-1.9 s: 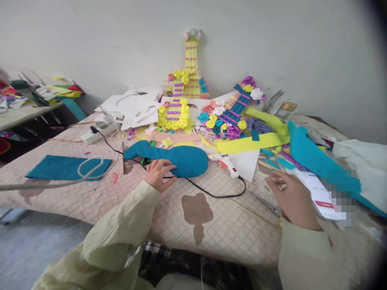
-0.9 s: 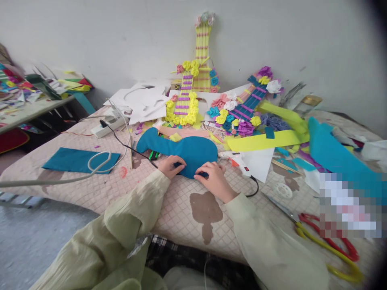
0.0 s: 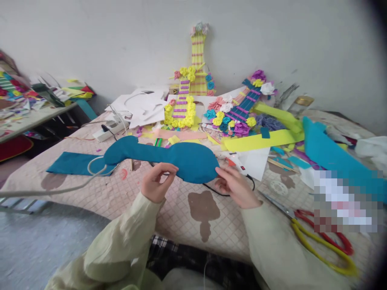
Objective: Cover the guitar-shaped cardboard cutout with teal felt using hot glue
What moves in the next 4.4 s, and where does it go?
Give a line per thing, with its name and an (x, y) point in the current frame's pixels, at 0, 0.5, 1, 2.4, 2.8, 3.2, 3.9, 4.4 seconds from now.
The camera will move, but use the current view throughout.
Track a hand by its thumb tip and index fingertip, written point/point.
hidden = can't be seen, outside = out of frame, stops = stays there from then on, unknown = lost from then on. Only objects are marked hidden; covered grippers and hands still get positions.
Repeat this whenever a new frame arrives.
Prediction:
teal felt-covered guitar cutout: (175, 160) (212, 140) (185, 191) (185, 191) (185, 190) (188, 188) (201, 203) (203, 219)
left hand: (174, 174)/(175, 174) (163, 174)/(167, 161) unknown
right hand: (216, 168)/(215, 174) (255, 153)/(253, 153) (224, 158)/(220, 162) (215, 163)/(208, 166) (214, 166)/(210, 171) (214, 167)/(210, 172) (214, 165)/(214, 171) (206, 181)/(210, 187)

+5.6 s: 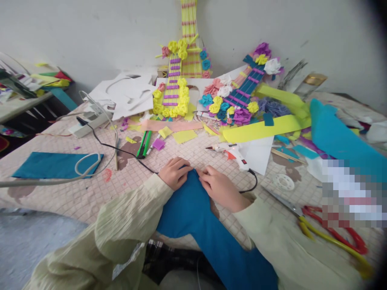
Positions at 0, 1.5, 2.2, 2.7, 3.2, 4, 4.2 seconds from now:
left hand: (187, 173)/(194, 170) (187, 177)/(195, 175) (184, 177)/(195, 174) (185, 178)/(195, 174) (186, 178)/(197, 175) (189, 183)/(197, 175) (187, 176)/(195, 171)
right hand: (201, 179)/(195, 174) (199, 176)/(197, 178) (197, 174)/(197, 174) (204, 184)/(194, 177) (201, 188)/(195, 177) stops

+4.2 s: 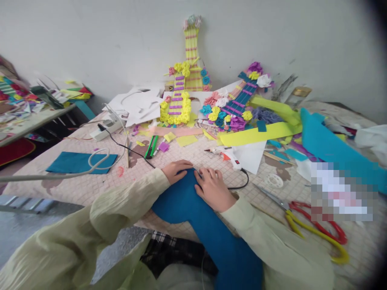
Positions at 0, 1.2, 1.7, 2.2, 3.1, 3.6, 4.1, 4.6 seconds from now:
white hot glue gun: (227, 154) (227, 153) (251, 139) (239, 157) (228, 171) stops
left hand: (187, 172)/(194, 169) (191, 176)/(198, 170) (199, 170)/(198, 172) (198, 167)/(196, 170) (197, 166)/(196, 168) stops
right hand: (197, 184)/(195, 172) (230, 159)/(232, 163) (244, 149)/(248, 146) (235, 169)/(236, 170) (224, 180)/(226, 179) (221, 180)/(224, 180) (222, 180)/(226, 181) (222, 181)/(223, 178)

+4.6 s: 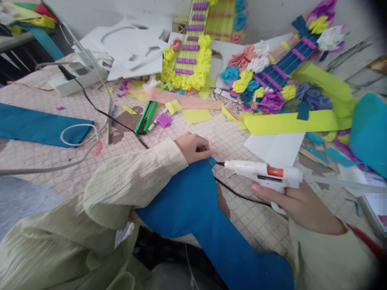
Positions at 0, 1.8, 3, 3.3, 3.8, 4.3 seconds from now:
teal felt-covered guitar cutout: (201, 218) (231, 207) (226, 219) (224, 218) (222, 217) (221, 220)
white hot glue gun: (263, 174) (247, 133) stops
thin wooden stick: hidden hidden (221, 168) (216, 167) (211, 167) (211, 170)
left hand: (213, 153)/(206, 156) (191, 169)/(194, 157) (197, 179)/(197, 156) (195, 177)/(200, 166) (191, 175)/(201, 168) (192, 173)/(201, 167)

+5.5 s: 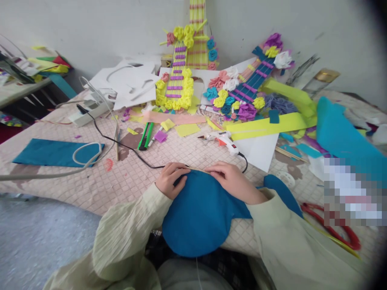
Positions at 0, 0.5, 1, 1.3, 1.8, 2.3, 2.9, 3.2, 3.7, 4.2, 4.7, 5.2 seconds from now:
teal felt-covered guitar cutout: (210, 210) (210, 210) (210, 212) (210, 213) (211, 214) (210, 216) (211, 211) (212, 215) (219, 226) (224, 249) (225, 267) (215, 219)
thin wooden stick: (200, 170) (201, 170) (200, 172) (199, 174) (199, 179) (196, 185) (202, 157) (207, 164) stops
left hand: (186, 177)/(192, 172) (186, 177)/(193, 172) (186, 177)/(193, 173) (185, 177)/(192, 171) (185, 179)/(193, 177) (182, 179)/(188, 177) (184, 179)/(183, 167) (184, 183)/(183, 167) (182, 194)/(182, 176) (177, 218)/(179, 211) (185, 211)/(189, 197) (192, 177)/(199, 168)
right hand: (212, 172)/(203, 172) (213, 174)/(201, 174) (211, 177)/(197, 173) (209, 180)/(195, 178) (209, 184)/(200, 187) (210, 190)/(202, 190) (210, 159)/(204, 161) (198, 174)/(199, 183) (214, 185)/(213, 200) (227, 227)/(209, 216) (243, 248)/(227, 213) (315, 237)/(311, 234)

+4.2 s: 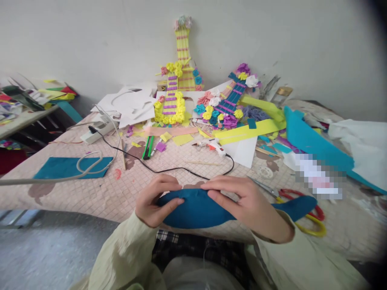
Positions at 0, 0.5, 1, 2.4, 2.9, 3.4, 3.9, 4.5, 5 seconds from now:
teal felt-covered guitar cutout: (210, 209) (213, 220) (210, 207) (210, 211) (211, 211) (211, 213) (210, 213) (207, 200) (207, 199)
white hot glue gun: (213, 146) (213, 146) (213, 146) (213, 146) (213, 146) (213, 146) (218, 142) (229, 155) (244, 172)
left hand: (180, 198)/(180, 189) (185, 192)/(187, 182) (189, 175)/(194, 169) (189, 179)/(193, 179) (188, 180)/(193, 178) (187, 177)/(192, 172) (188, 179)/(190, 176) (181, 168)/(184, 165) (183, 170)/(185, 169)
right hand: (211, 194)/(200, 190) (223, 209)/(211, 187) (273, 201)/(274, 202) (198, 175)/(197, 177) (197, 175)/(198, 177) (226, 144)/(227, 150) (216, 144)/(224, 147) unknown

